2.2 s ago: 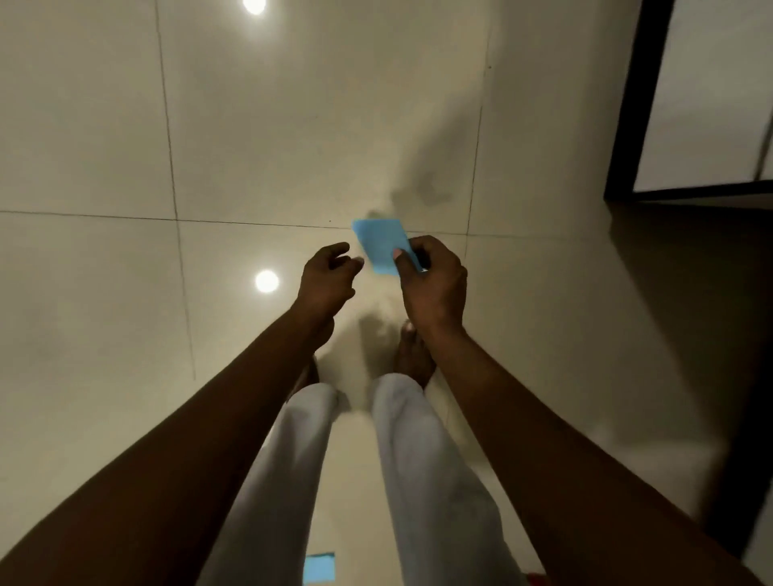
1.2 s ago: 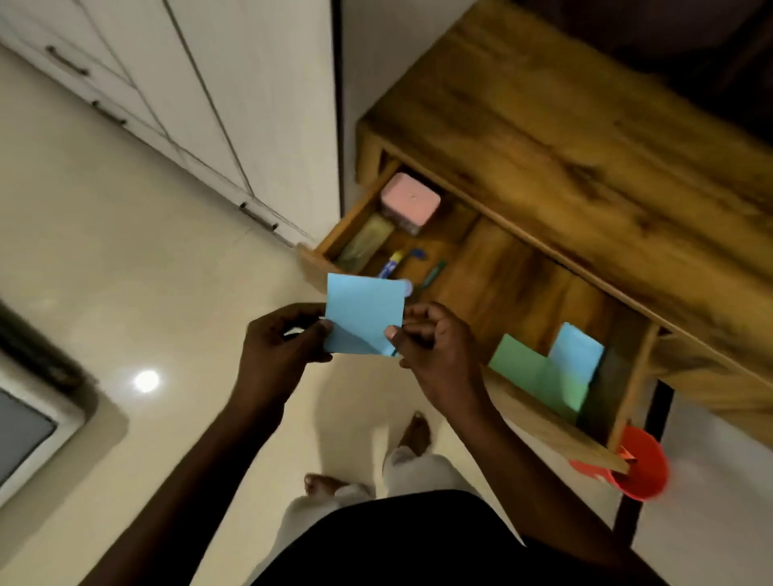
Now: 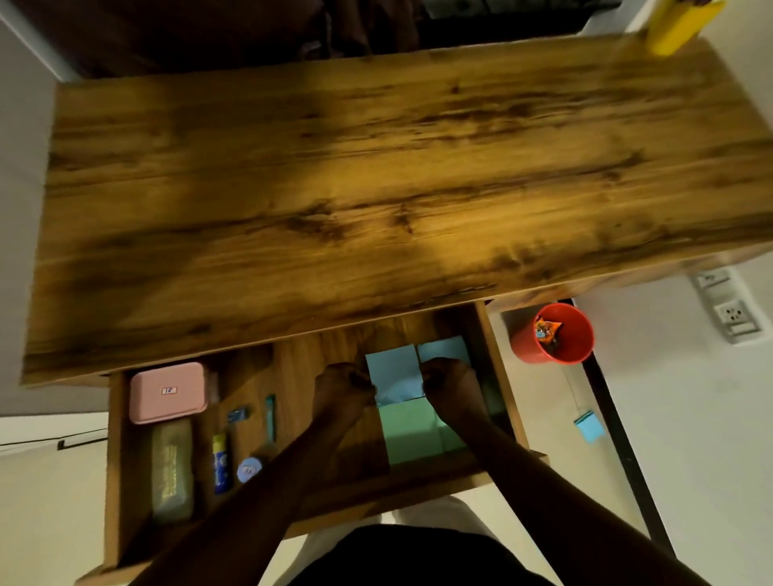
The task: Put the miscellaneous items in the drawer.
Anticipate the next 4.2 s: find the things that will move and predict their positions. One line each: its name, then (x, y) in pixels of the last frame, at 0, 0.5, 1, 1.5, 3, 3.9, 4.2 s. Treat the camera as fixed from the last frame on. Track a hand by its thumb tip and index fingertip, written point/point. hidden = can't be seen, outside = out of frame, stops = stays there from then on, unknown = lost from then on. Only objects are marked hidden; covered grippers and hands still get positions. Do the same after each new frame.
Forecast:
blue sticky note pad: (589, 426) (589, 426) (589, 426) (589, 426) (589, 426) (590, 427) (595, 442)
left hand: (372, 395)/(371, 386) (371, 393)/(373, 392) (441, 390)/(440, 393) (671, 507)/(672, 496) (583, 469)/(577, 459) (589, 427)/(579, 407) (588, 438)/(585, 431)
right hand: (433, 386)/(421, 375) (435, 387)/(426, 375) (503, 422)/(498, 407) (691, 556)/(688, 542) (562, 527)/(566, 544) (546, 507)/(562, 529) (544, 506)/(549, 523)

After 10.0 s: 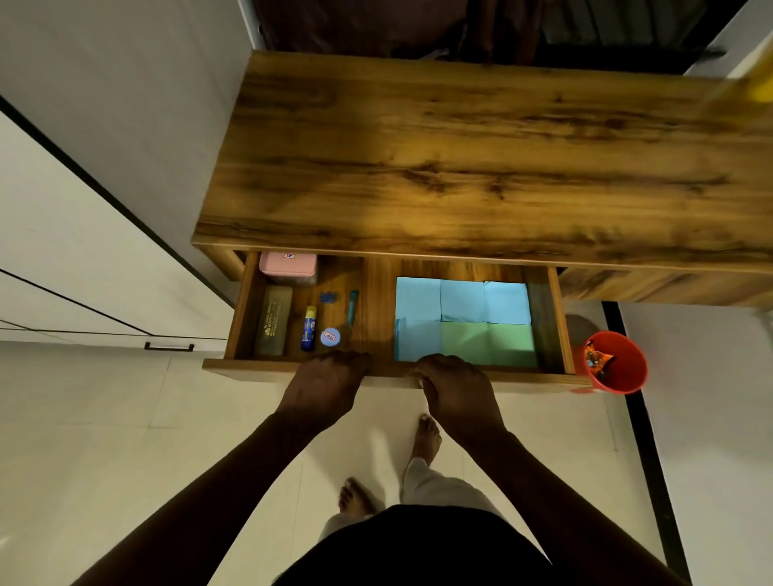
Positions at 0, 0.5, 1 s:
wooden desk drawer: (399, 317) (402, 287) (403, 268)
left hand: (359, 379)/(365, 369) (363, 304)/(374, 289) (370, 267)/(374, 237)
right hand: (429, 383)/(416, 372) (431, 307)/(418, 300) (441, 259)/(428, 240)

